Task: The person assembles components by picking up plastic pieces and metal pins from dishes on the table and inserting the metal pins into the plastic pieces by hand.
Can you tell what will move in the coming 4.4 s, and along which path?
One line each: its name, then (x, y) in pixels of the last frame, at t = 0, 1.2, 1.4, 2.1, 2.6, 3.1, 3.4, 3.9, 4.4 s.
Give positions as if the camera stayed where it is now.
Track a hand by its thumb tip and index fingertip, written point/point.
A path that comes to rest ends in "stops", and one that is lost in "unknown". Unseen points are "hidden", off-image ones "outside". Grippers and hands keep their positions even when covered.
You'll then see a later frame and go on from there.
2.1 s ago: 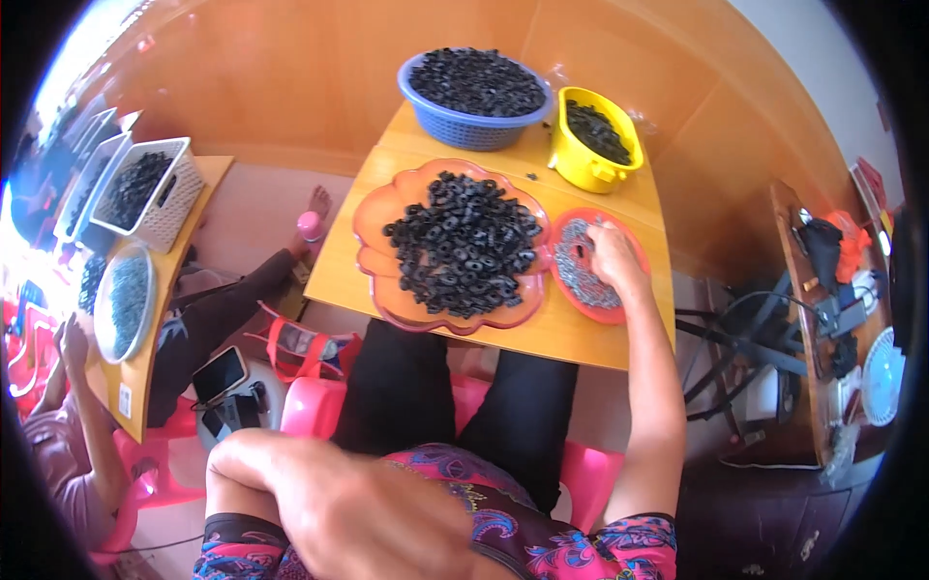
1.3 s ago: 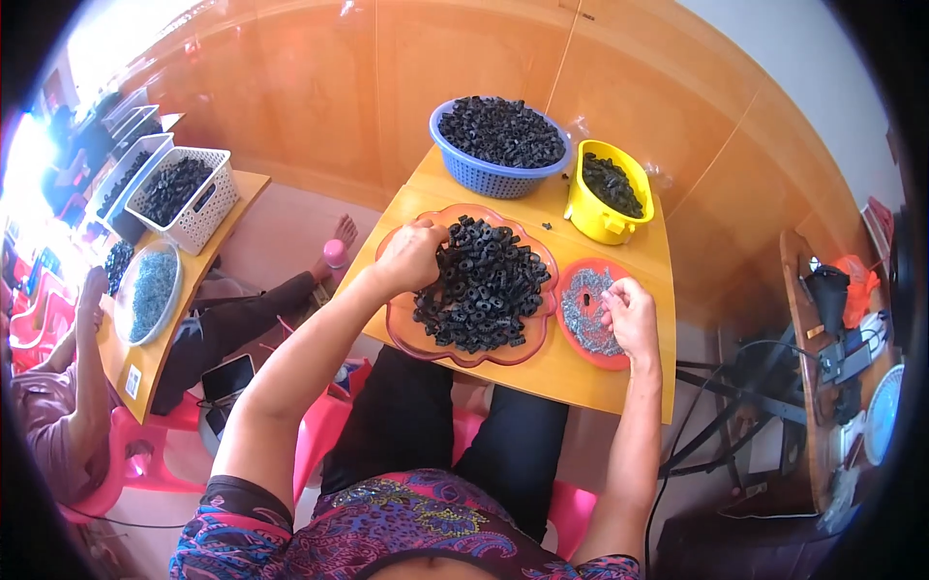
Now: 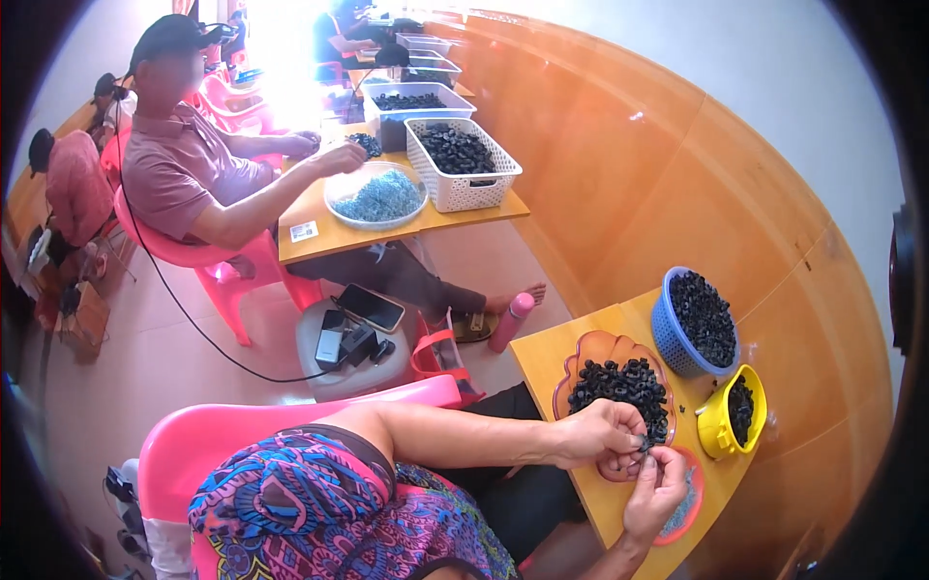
small black plastic piece: (643, 444) (577, 462) (573, 456) (567, 433) (566, 445) (563, 451) stops
small black plastic piece: hidden hidden hidden hidden (584, 460) (570, 455) stops
left hand: (641, 443)/(643, 440) (569, 463)/(580, 456) (565, 459)/(576, 452) (562, 432)/(569, 428) (562, 442)/(572, 440) (562, 449)/(570, 447) (559, 454)/(564, 454) stops
right hand: (650, 461)/(649, 457) (601, 466)/(611, 458) (620, 444)/(625, 438) (610, 397)/(613, 397) (589, 461)/(588, 453) (571, 460)/(575, 453) stops

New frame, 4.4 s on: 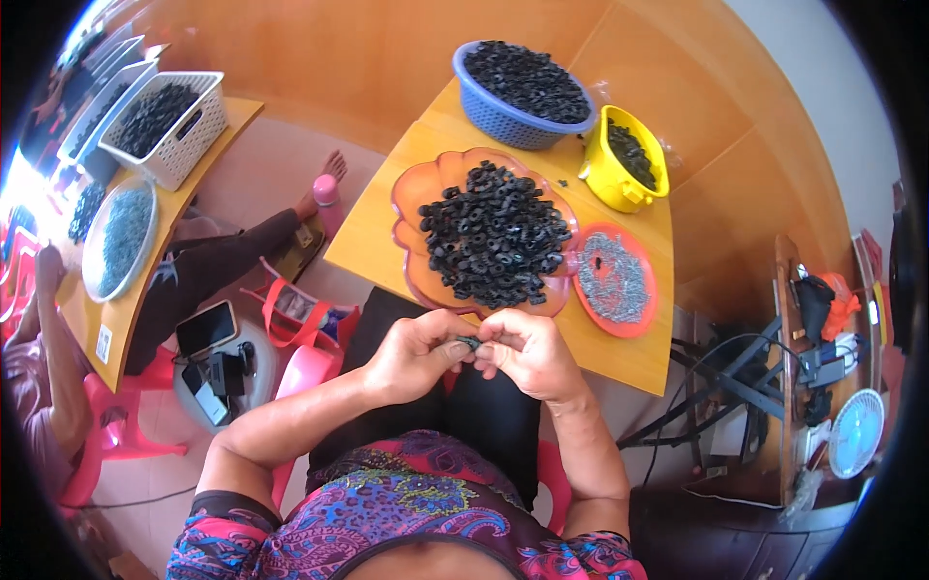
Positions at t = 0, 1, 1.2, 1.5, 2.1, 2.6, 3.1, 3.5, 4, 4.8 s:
small black plastic piece: hidden hidden hidden hidden hidden (477, 227) (469, 265) (475, 276) (487, 294) (488, 297)
left hand: (471, 351)/(478, 336) (423, 265)/(430, 246) (431, 232)/(438, 214) (442, 205)/(448, 197) (450, 217)/(453, 208) (472, 227)/(486, 215) (469, 275)/(480, 255) (477, 289)/(483, 269) (487, 305)/(494, 286) (488, 311)/(496, 288)
right hand: (481, 350)/(481, 342) (629, 274)/(623, 247) (621, 279)/(614, 267) (617, 283)/(615, 276) (609, 291)/(615, 282) (614, 288)/(613, 283) (616, 288)/(615, 283) (613, 283)/(609, 279) (614, 296)/(613, 282) (630, 312)/(633, 292)

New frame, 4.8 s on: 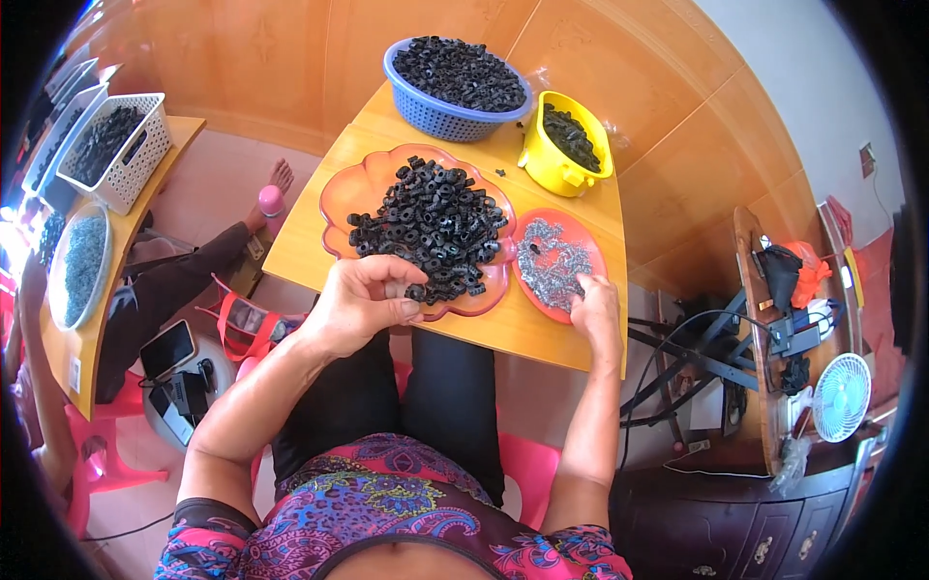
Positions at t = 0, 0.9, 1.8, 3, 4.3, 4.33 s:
small black plastic piece: (417, 293) (415, 289) (443, 326) (417, 346) (431, 336) (432, 338)
thin metal pin: hidden (597, 275) (458, 326) hidden hidden hidden
left hand: (417, 307)/(424, 284) (419, 302)/(423, 280) (443, 338)/(447, 319) (420, 358)/(423, 346) (439, 350)/(440, 334) (440, 351)/(439, 334)
right hand: (580, 297)/(581, 277) (592, 276)/(593, 272) (473, 330)/(472, 322) (416, 208)/(414, 206) (464, 293)/(458, 285) (469, 304)/(464, 295)

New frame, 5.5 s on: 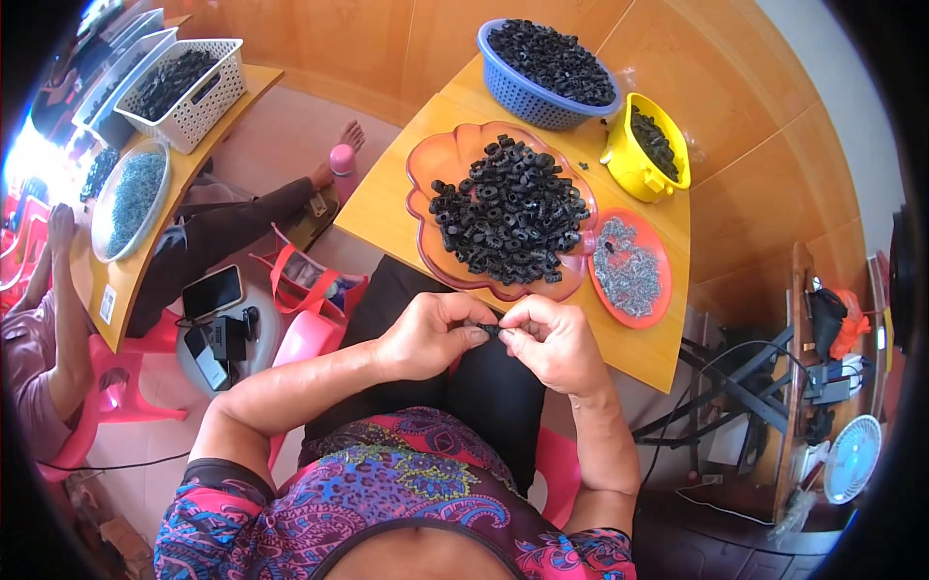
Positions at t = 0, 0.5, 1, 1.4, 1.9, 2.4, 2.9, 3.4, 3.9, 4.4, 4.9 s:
small black plastic piece: hidden hidden hidden hidden hidden hidden hidden hidden (510, 316) (502, 336) (498, 323)
thin metal pin: hidden hidden hidden hidden hidden hidden (639, 272) (607, 277) (523, 319) hidden hidden
left hand: (487, 337)/(493, 327) (481, 338)/(490, 327) (489, 351)/(501, 341) (488, 333)/(497, 290) (477, 326)/(483, 302) (456, 235)/(462, 217) (469, 191)/(465, 186) (500, 211)/(511, 199) (502, 325)/(515, 306) (494, 349)/(504, 332) (492, 336)/(499, 316)
right hand: (505, 335)/(505, 331) (507, 334)/(500, 330) (497, 349)/(496, 345) (671, 178)/(662, 174) (660, 269)/(658, 260) (648, 278)/(650, 277) (640, 278)/(640, 277) (613, 283)/(602, 291) (534, 323)/(530, 339) (519, 319)/(529, 324) (462, 199)/(463, 189)

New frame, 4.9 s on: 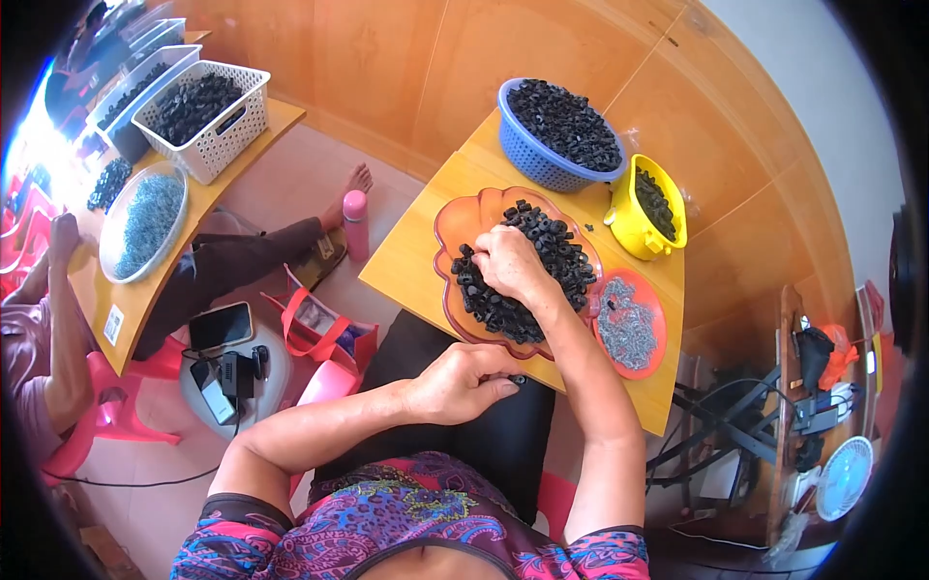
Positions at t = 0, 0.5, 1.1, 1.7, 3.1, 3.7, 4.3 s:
small black plastic piece: (518, 380) (511, 363) (515, 385) (513, 371) (513, 377) (513, 396) (540, 352)
small black plastic piece: hidden hidden hidden hidden (524, 381) (519, 398) (544, 354)
left hand: (512, 392)/(519, 374) (510, 370)/(517, 366) (513, 391)/(521, 382) (510, 375)/(514, 370) (510, 384)/(520, 374) (509, 398)/(519, 387) (511, 385)/(519, 347)
right hand: (481, 260)/(481, 250) (550, 315)/(536, 304) (546, 392)/(546, 383) (480, 419)/(480, 416) (531, 388)/(533, 384) (525, 403)/(528, 393) (562, 351)/(556, 355)

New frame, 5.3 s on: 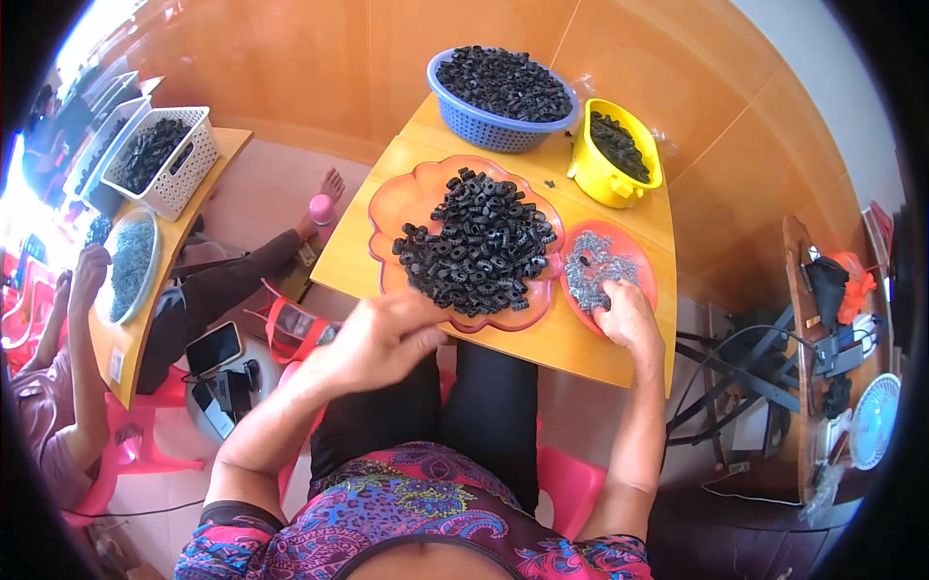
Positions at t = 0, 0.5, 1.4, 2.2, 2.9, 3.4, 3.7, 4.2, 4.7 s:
small black plastic piece: hidden hidden (463, 343) (462, 360) (467, 361) (464, 359) (465, 363) (460, 367) (463, 372)
thin metal pin: hidden (618, 284) (492, 338) hidden hidden hidden hidden hidden hidden
left hand: (441, 338)/(441, 322) (421, 243)/(432, 235) (455, 345)/(467, 324) (457, 361)/(464, 351) (463, 368)/(468, 357) (460, 362)/(469, 358) (459, 366)/(470, 360) (454, 373)/(462, 361) (455, 374)/(468, 366)
right hand: (604, 311)/(609, 292) (620, 291)/(622, 281) (501, 343)/(500, 334) (471, 378)/(460, 350) (458, 288)/(458, 284) (485, 357)/(480, 349) (479, 369)/(480, 365) (471, 372)/(473, 365) (468, 376)/(466, 375)

